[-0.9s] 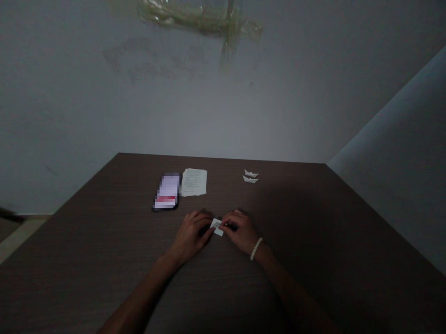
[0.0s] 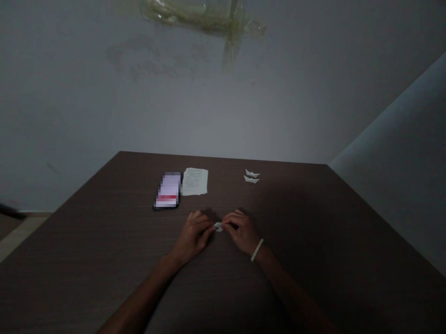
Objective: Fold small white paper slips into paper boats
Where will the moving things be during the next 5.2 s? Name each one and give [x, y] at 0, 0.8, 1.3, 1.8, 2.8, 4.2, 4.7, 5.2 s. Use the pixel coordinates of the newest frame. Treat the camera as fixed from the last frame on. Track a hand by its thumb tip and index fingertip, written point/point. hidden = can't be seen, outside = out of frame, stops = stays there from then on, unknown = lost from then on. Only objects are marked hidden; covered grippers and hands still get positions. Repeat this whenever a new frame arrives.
left hand: [216, 228]/[216, 231] [211, 230]/[216, 231] [213, 233]/[215, 233] [215, 229]/[215, 230] [213, 226]/[215, 229] [214, 231]/[216, 233] [219, 237]/[218, 230] [218, 236]/[218, 234]

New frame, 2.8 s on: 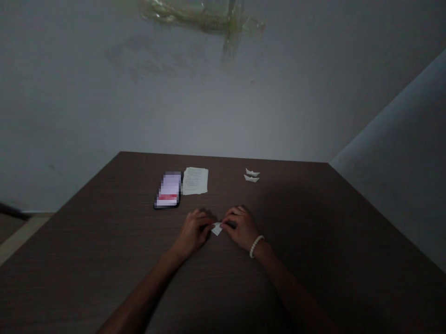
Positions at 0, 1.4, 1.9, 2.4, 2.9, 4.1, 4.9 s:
left hand: [214, 225]/[215, 228] [215, 230]/[216, 232] [219, 236]/[219, 229] [218, 235]/[218, 232] [214, 234]/[219, 224] [212, 237]/[213, 236] [214, 227]/[212, 229]

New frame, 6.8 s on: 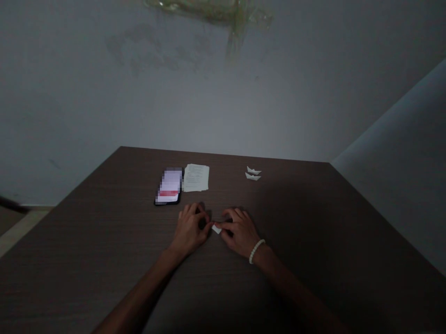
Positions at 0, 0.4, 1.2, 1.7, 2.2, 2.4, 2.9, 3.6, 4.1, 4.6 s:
small folded white paper slip: [217, 228] [217, 227] [219, 226] [219, 226] [219, 223] [220, 223] [220, 224] [221, 220] stops
left hand: [212, 222]/[209, 223] [211, 222]/[207, 224] [210, 222]/[213, 223] [216, 229]/[217, 225] [217, 224]/[218, 227] [216, 224]/[219, 228] [216, 225]/[219, 228] [215, 221]/[214, 226] stops
right hand: [223, 230]/[214, 226] [226, 230]/[219, 225] [229, 225]/[228, 221] [224, 228]/[225, 223] [224, 223]/[225, 225] [225, 222]/[225, 224] [223, 224]/[221, 227] [227, 221]/[225, 221] [228, 223]/[226, 223] [226, 219]/[225, 218]

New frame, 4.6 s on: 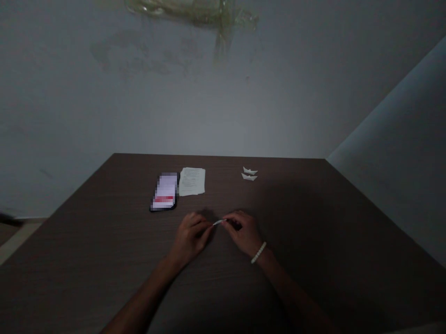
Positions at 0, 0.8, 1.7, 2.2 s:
right hand: [223, 222]/[222, 221] [221, 227]/[219, 229] stops

